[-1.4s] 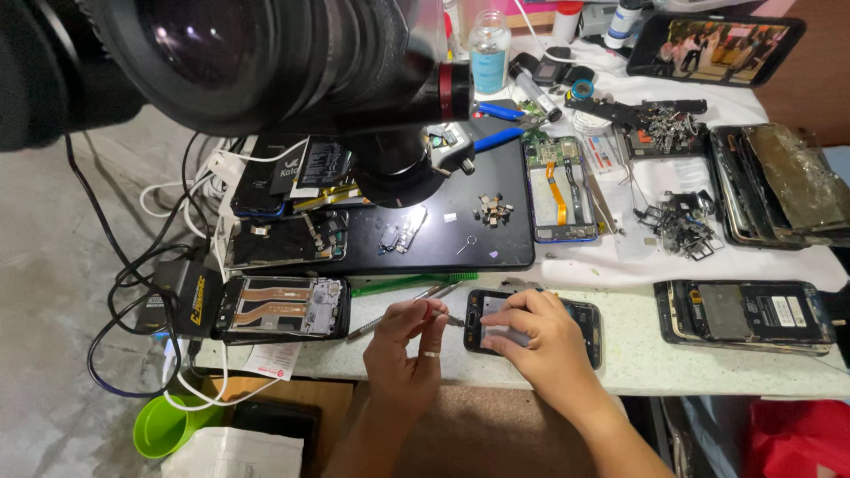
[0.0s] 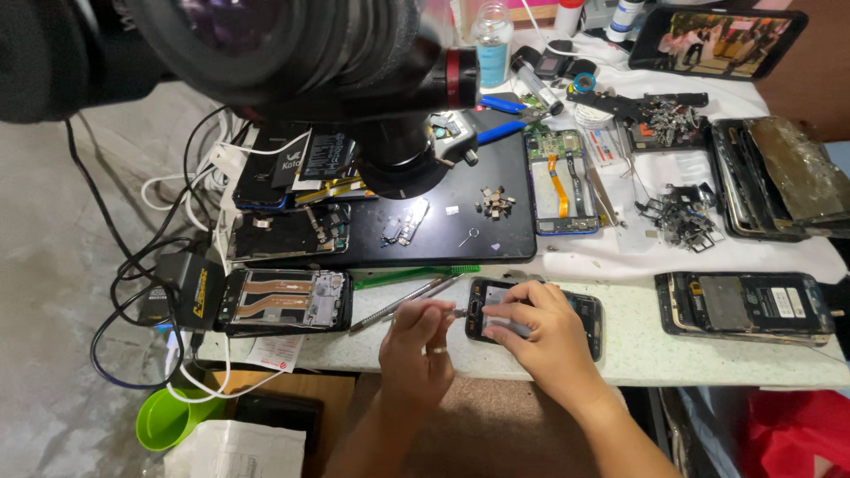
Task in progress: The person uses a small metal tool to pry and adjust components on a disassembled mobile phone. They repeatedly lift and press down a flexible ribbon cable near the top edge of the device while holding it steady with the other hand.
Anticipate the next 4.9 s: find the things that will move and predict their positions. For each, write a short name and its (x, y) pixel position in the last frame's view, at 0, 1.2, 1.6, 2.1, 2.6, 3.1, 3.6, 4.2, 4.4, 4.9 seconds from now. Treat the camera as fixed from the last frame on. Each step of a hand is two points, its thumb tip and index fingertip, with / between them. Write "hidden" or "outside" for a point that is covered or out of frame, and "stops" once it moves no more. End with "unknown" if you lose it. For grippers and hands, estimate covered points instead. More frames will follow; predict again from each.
black opened phone with silver plate: (534, 319) (529, 320) (542, 326) (547, 326) stops
small metal screwdriver with red cap: (449, 313) (444, 321) (440, 333) (459, 327) (493, 288) (498, 306) (492, 309) (493, 298) (481, 297) (492, 308)
left hand: (445, 317)/(448, 315) (437, 361)/(439, 354) (435, 343)/(420, 321) (461, 329)/(456, 315) (487, 295)/(499, 267) (478, 325)/(502, 296) (479, 322)/(498, 296) (486, 316)/(496, 289) (481, 300)/(480, 270) (490, 314)/(494, 288)
right hand: (487, 332)/(487, 311) (481, 351)/(485, 320) (496, 360)/(498, 289) (498, 359)/(502, 286) (498, 358)/(507, 287) (495, 360)/(508, 293) (490, 362)/(505, 297) (487, 365)/(499, 307) (501, 344)/(500, 312) (509, 322)/(508, 310)

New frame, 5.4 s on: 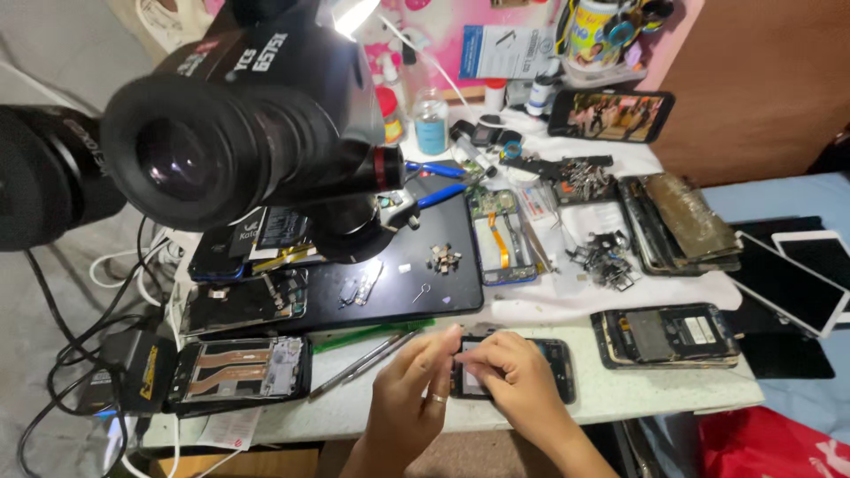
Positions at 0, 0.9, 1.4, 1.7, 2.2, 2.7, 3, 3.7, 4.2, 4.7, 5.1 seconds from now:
black opened phone with silver plate: (513, 369) (512, 364) (512, 364) (513, 364) (511, 368) (512, 366) (512, 367) (510, 363) (496, 363) stops
small metal screwdriver with red cap: (456, 345) (457, 348) (444, 348) (458, 349) (446, 347) (428, 348) (427, 350) (437, 361) (430, 345) (419, 340) (399, 336)
left hand: (449, 360)/(456, 328) (451, 354)/(458, 322) (446, 354)/(447, 322) (445, 363)/(461, 329) (447, 356)/(449, 324) (439, 344)/(420, 316) (439, 343)/(417, 316) (449, 354)/(439, 337) (430, 342)/(426, 322) (425, 334)/(399, 314) (401, 333)/(371, 314)
right hand: (471, 368)/(466, 362) (459, 375)/(462, 366) (460, 377)/(455, 367) (460, 375)/(460, 365) (461, 377)/(458, 367) (460, 376)/(455, 366) (459, 375)/(455, 365) (450, 369)/(454, 363) (437, 359)/(439, 351) (442, 352)/(443, 347) (450, 354)/(448, 348)

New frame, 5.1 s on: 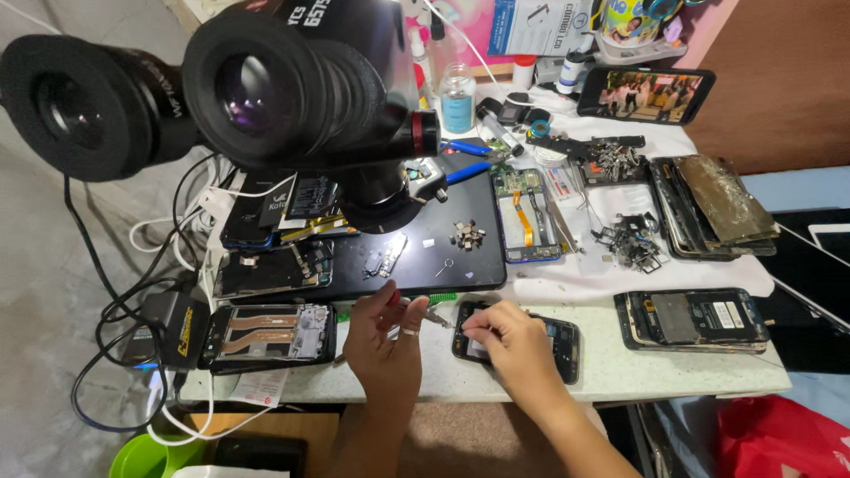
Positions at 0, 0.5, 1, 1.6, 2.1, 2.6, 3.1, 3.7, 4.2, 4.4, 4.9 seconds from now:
black opened phone with silver plate: (515, 341) (515, 341) (520, 341) (518, 342) (485, 342) (489, 336) stops
small metal screwdriver with red cap: (422, 311) (413, 320) (427, 320) (421, 332) (433, 324) (517, 301) (546, 293) (542, 289) (558, 301) (558, 295) (536, 296)
left hand: (424, 307)/(395, 288) (412, 318)/(384, 296) (426, 312)/(396, 292) (417, 323)/(391, 302) (425, 324)/(397, 294) (511, 309)/(507, 288) (536, 298)/(542, 276) (535, 293)/(536, 270) (549, 305)/(559, 289) (554, 297)/(560, 280) (541, 294)/(530, 280)
right hand: (472, 330)/(469, 325) (461, 331)/(462, 326) (462, 333)/(464, 336) (551, 383)/(572, 338) (533, 375)/(558, 314) (540, 375)/(560, 302) (542, 369)/(565, 297) (543, 372)/(570, 295) (542, 372)/(569, 299) (542, 373)/(570, 299) (536, 373)/(584, 294)

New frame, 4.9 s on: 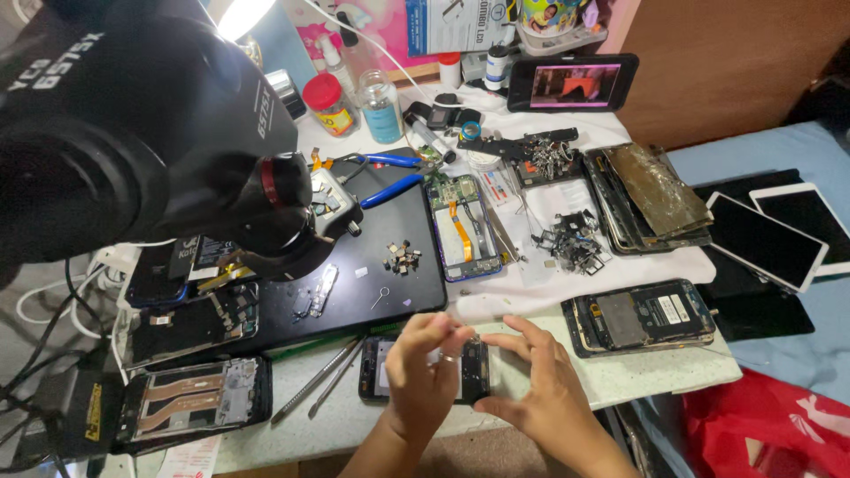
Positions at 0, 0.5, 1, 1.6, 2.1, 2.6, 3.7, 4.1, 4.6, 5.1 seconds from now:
black opened phone with silver plate: (424, 369) (422, 369) (420, 370) (421, 371) (424, 372) (429, 381) (431, 393) stops
small metal screwdriver with red cap: (456, 333) (440, 321) (429, 331) (450, 336) hidden hidden hidden hidden hidden hidden
left hand: (463, 328)/(445, 319) (433, 318)/(408, 301) (420, 335)/(393, 328) (452, 337)/(429, 327) (474, 348)/(500, 324) (475, 338)/(484, 328) (490, 359)/(491, 346) (472, 354)/(470, 349) (478, 355)/(474, 354) (481, 345)/(476, 335)

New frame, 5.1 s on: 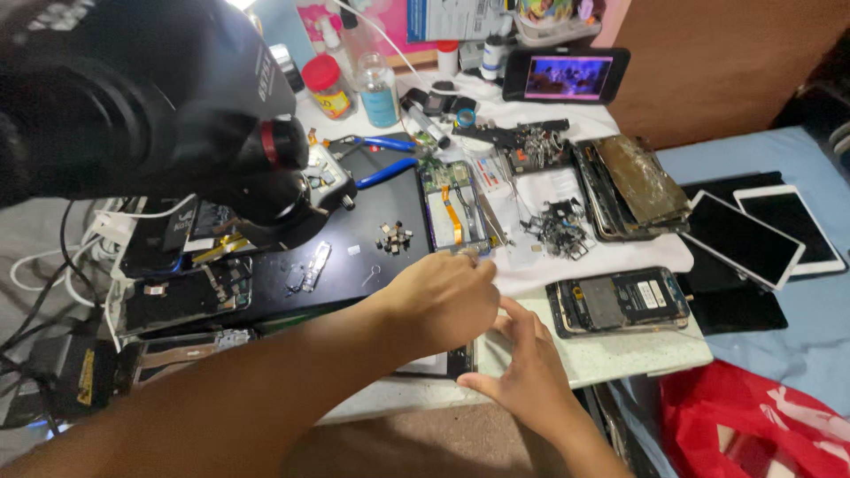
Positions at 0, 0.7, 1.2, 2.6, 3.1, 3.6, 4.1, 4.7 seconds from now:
black opened phone with silver plate: (421, 360) (453, 370) (442, 375) (413, 364) (400, 349) stops
left hand: (466, 318)/(462, 308) (468, 330)/(464, 326) (473, 331)/(467, 320) (471, 313)/(478, 297) (457, 320)/(475, 296) (448, 319)/(469, 274) (463, 308)/(458, 292) (465, 314)/(456, 294)
right hand: (461, 382)/(502, 297) (458, 383)/(503, 297) (459, 384)/(502, 301) (457, 382)/(501, 299) (454, 385)/(495, 300) (455, 382)/(483, 308) (455, 384)/(495, 305) (454, 384)/(493, 299)

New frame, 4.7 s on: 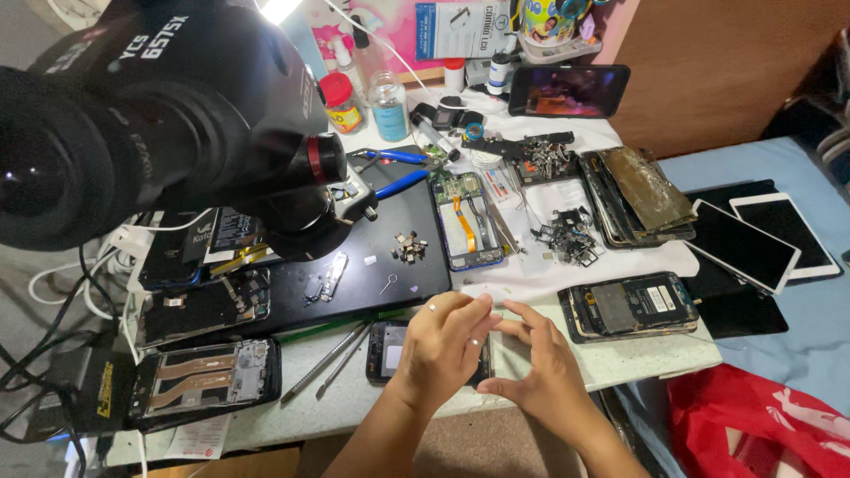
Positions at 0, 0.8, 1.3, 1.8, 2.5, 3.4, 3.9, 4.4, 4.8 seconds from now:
small metal screwdriver with red cap: (485, 312) (470, 306) (445, 308) (437, 309) (431, 336) (449, 374) (448, 371) (454, 367) (460, 367)
left hand: (492, 318)/(486, 298) (475, 305)/(463, 291) (442, 297)/(414, 288) (428, 304)/(400, 292) (421, 332)/(394, 318) (452, 380)/(438, 368) (450, 377)/(433, 370) (458, 375)/(442, 365) (459, 374)/(447, 364)
right hand: (478, 389)/(515, 305) (487, 364)/(513, 302) (490, 348)/(499, 320) (486, 340)/(492, 327) (512, 335)/(506, 318) (496, 355)/(489, 337) (493, 332)/(495, 329) (493, 334)/(492, 333) (489, 384)/(486, 363)

